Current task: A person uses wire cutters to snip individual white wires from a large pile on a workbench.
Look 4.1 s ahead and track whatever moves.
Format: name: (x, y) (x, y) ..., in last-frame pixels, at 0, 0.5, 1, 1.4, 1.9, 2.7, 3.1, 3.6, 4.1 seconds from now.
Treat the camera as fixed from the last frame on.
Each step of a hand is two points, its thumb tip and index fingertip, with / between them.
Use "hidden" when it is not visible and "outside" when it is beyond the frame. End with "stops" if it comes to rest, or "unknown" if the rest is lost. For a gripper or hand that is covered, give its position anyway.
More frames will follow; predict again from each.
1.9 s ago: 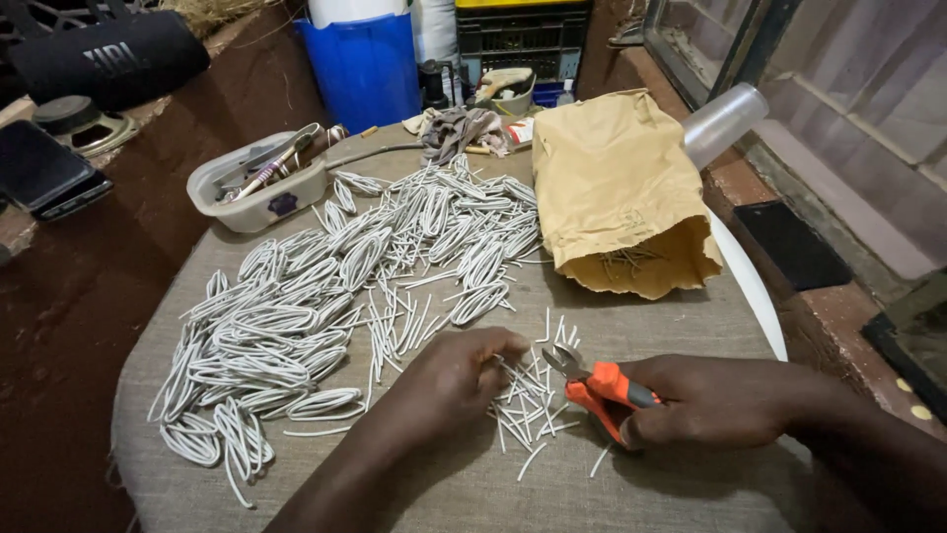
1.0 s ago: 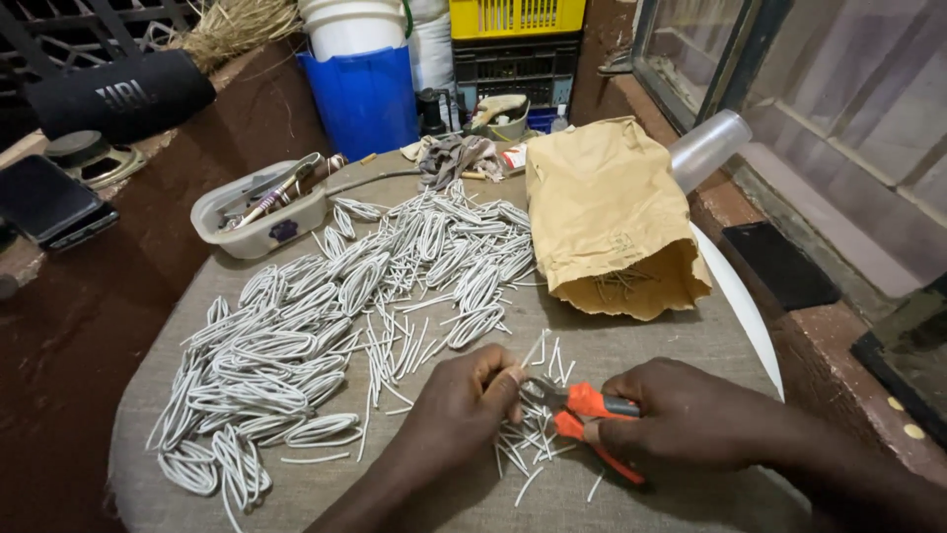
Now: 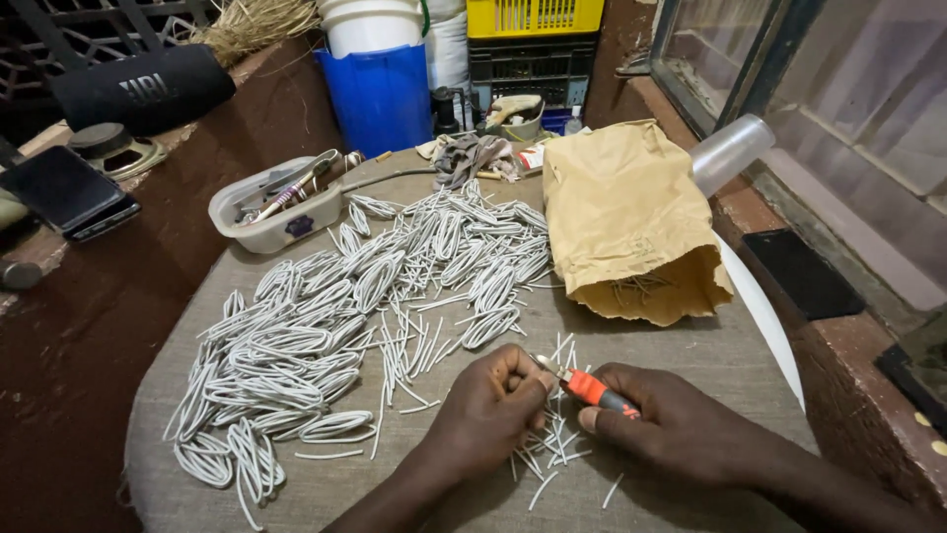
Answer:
orange-handled wire cutters: (586, 388) (593, 388) (597, 381) (605, 389) (609, 391) (607, 409) (605, 427) (610, 457) (629, 385)
short white wire piece: (555, 360) (561, 361) (561, 358) (574, 371) (576, 371) hidden hidden hidden hidden
left hand: (548, 381)/(542, 396) (552, 381)/(550, 393) (558, 378)/(553, 390) (573, 390)/(564, 403) (567, 386)/(561, 399) (534, 392)/(535, 423) (511, 379)/(544, 378) (535, 395)/(568, 389) (443, 419)/(480, 434)
right hand: (584, 416)/(583, 419) (594, 415)/(595, 423) (588, 407)/(586, 370) (580, 419)/(584, 402) (584, 416)/(606, 420) (599, 448)/(580, 451) (620, 467)/(635, 463) (664, 496)/(598, 505) (642, 425)/(613, 431)

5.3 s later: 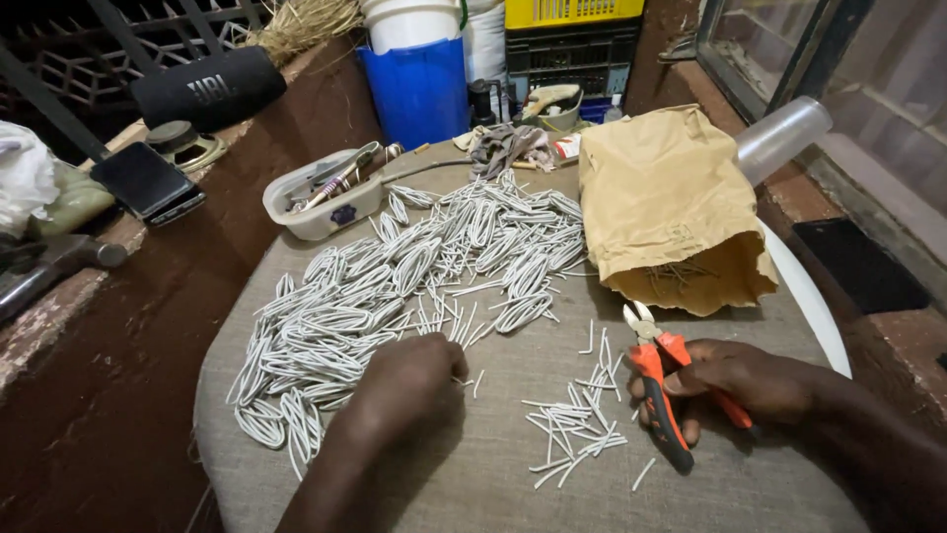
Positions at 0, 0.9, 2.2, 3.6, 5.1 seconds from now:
orange-handled wire cutters: (658, 357) (654, 354) (638, 317) (620, 360) (643, 366)
short white wire piece: hidden hidden (542, 367) (573, 331) (594, 342)
left hand: (433, 389)/(462, 386) (530, 354)/(541, 371) (527, 367)/(548, 388) (564, 352)/(572, 353) (585, 358)/(585, 377)
right hand: (664, 389)/(634, 393) (661, 384)/(632, 396) (638, 355)/(642, 361) (624, 398)/(616, 375) (630, 400)/(633, 365)

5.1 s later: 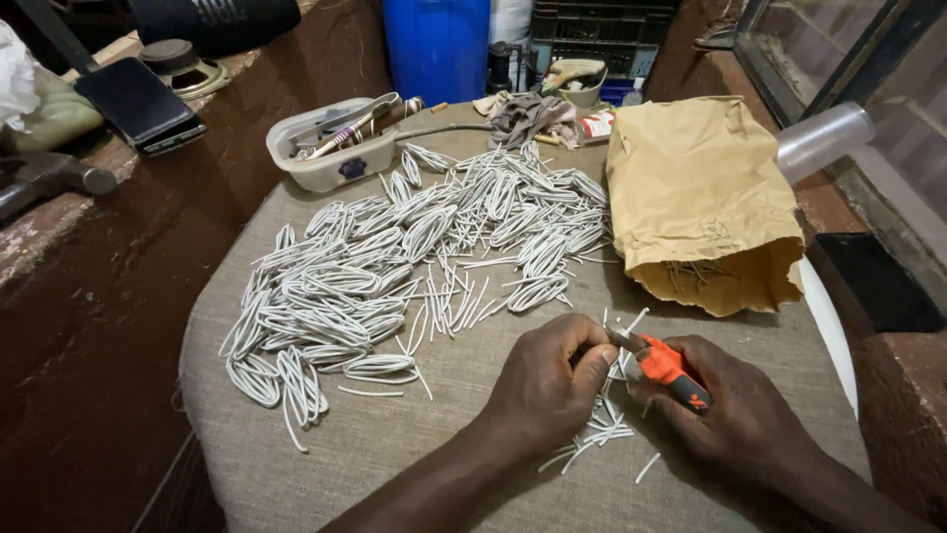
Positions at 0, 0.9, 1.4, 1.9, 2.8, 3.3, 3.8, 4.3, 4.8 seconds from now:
orange-handled wire cutters: (658, 363) (661, 367) (648, 366) (636, 394) (636, 385) (630, 378) (628, 378) (645, 357) (645, 367)
short white wire piece: (623, 335) (627, 338) (618, 354) hidden hidden hidden hidden hidden hidden
short white wire piece: hidden hidden hidden hidden hidden hidden (501, 265) (614, 321) (614, 337)
small coil of white wire: (536, 293) (536, 293) (536, 293) (536, 293) (536, 293) (533, 293) (536, 315) stops
left hand: (610, 350)/(609, 370) (617, 356)/(612, 370) (616, 375)/(625, 390) (603, 353)/(584, 393) (461, 298)/(485, 323) (490, 295)/(479, 294) (482, 279)/(489, 294) (596, 342)/(594, 327) (598, 356)/(584, 337)
right hand: (642, 396)/(647, 360) (649, 408)/(632, 393) (653, 407)/(635, 364) (652, 424)/(633, 348) (638, 420)/(628, 346) (639, 412)/(626, 340) (638, 411)/(629, 346) (646, 397)/(648, 348) (645, 410)/(635, 344)

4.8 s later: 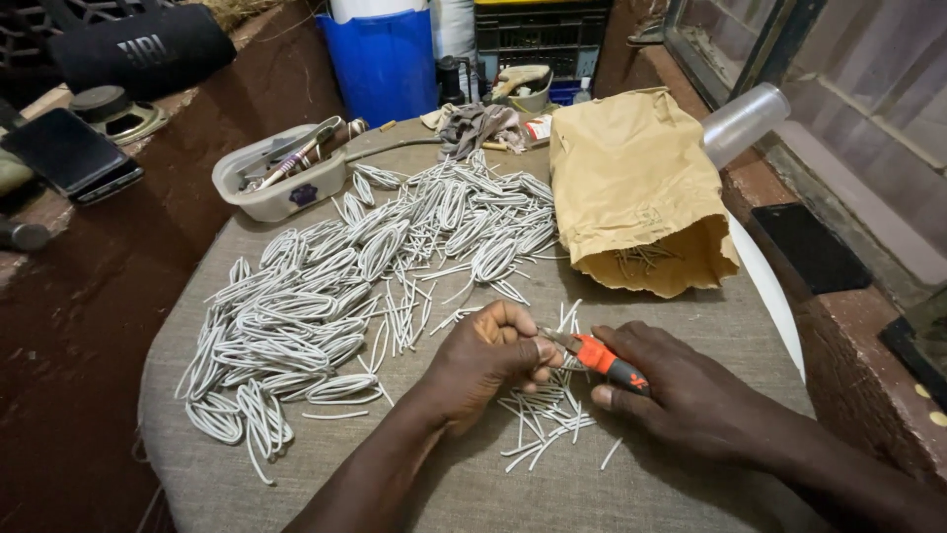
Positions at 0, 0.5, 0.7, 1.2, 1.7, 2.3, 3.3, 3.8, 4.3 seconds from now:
left hand: (547, 349)/(531, 333) (548, 346)/(544, 334) (549, 344)/(552, 355) (556, 342)/(556, 368) (551, 342)/(548, 368) (555, 346)/(551, 364) (557, 343)/(558, 354) (554, 343)/(545, 369) (557, 352)/(560, 380)
right hand: (597, 395)/(585, 333) (596, 392)/(579, 339) (588, 398)/(583, 343) (589, 384)/(594, 349) (614, 393)/(593, 314) (593, 388)/(592, 308) (612, 389)/(592, 330) (615, 384)/(597, 348) (601, 361)/(608, 373)

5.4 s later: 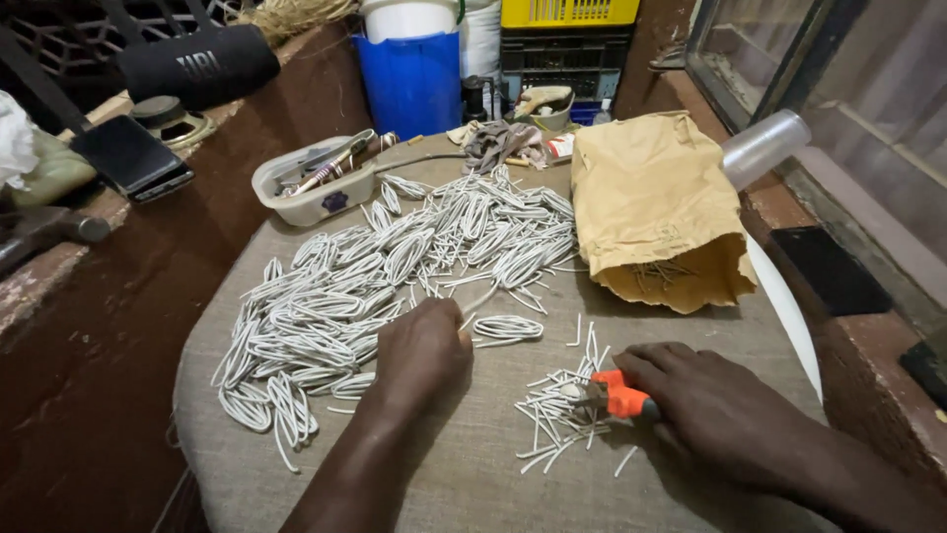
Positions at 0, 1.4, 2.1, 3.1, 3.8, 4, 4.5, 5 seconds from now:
orange-handled wire cutters: (620, 395) (621, 383) (653, 349) (643, 352) (629, 345) (627, 348) (613, 343) (606, 357)
short white wire piece: hidden hidden hidden hidden (469, 327) (472, 315) (546, 316) (561, 329)
left hand: (462, 338)/(470, 350) (449, 345)/(470, 369) (560, 376)/(571, 394) (469, 325)/(491, 358) (440, 350)/(445, 351) (444, 336)/(456, 354) (537, 347)/(537, 333) (554, 357)/(550, 349)
right hand: (622, 416)/(607, 377) (662, 413)/(618, 360) (635, 367)/(629, 349) (643, 384)/(631, 338) (621, 371)/(627, 365) (618, 372)/(626, 367) (607, 376)/(606, 374) (602, 390)/(615, 396)

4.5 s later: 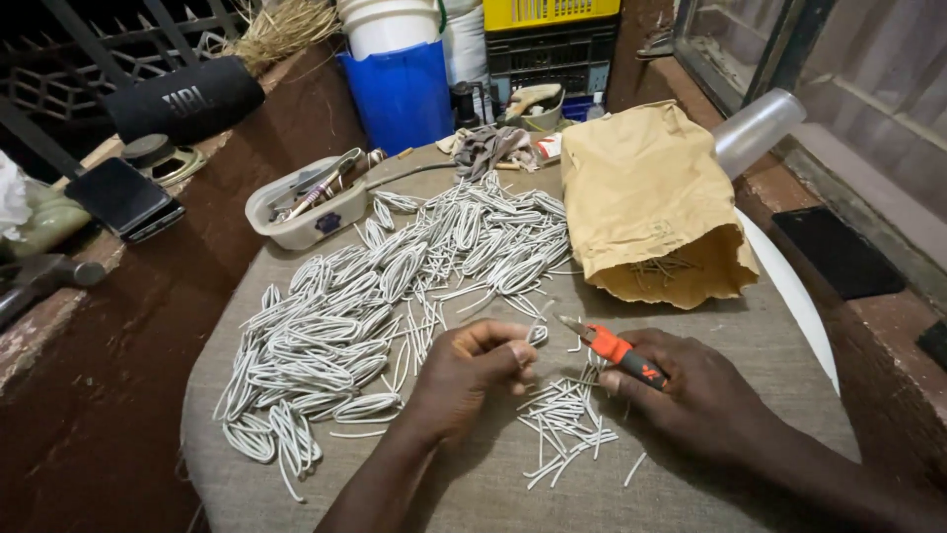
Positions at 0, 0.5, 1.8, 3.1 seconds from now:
orange-handled wire cutters: (608, 345) (603, 359) (613, 391) (618, 361)
short white wire piece: (536, 323) (552, 335) (566, 383) hidden
left hand: (529, 355)/(528, 341) (547, 365)/(542, 356) (558, 411)/(551, 429) (514, 344)/(511, 350)
right hand: (604, 380)/(604, 377) (600, 394)/(617, 398) (614, 420)/(606, 408) (640, 393)/(615, 344)

